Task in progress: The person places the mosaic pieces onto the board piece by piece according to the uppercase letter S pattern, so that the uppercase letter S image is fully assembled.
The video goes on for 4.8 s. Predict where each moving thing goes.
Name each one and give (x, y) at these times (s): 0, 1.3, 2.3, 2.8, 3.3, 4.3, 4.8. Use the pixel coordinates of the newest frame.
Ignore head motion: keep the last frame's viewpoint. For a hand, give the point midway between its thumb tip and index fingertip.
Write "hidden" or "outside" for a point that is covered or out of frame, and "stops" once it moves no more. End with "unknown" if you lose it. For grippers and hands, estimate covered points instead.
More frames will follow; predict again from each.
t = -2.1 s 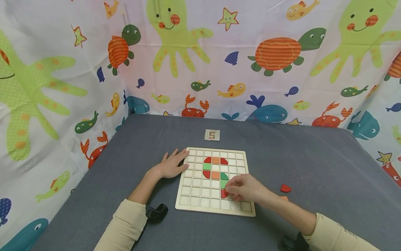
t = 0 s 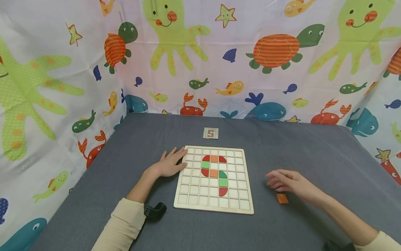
orange square mosaic piece: (282, 199) (282, 197) (275, 180) (264, 177) (255, 174) (234, 176) (225, 178)
right hand: (271, 174) (276, 195) (272, 178) (260, 173) (251, 171) (232, 172) (224, 174)

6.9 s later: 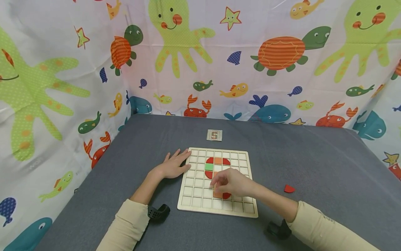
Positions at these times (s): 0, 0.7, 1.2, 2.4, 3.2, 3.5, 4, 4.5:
right hand: (215, 189) (215, 187) (215, 186) (245, 166) (271, 165) (277, 168) (283, 172) (283, 181)

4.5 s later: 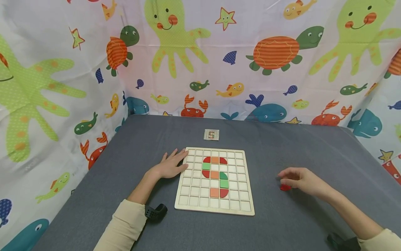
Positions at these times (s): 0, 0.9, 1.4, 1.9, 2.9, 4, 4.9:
red quarter-circle mosaic piece: (285, 187) (285, 186) (281, 183) (265, 179) (232, 175) (211, 182) (206, 190)
right hand: (279, 179) (282, 183) (275, 178) (261, 173) (228, 167) (208, 178) (203, 185)

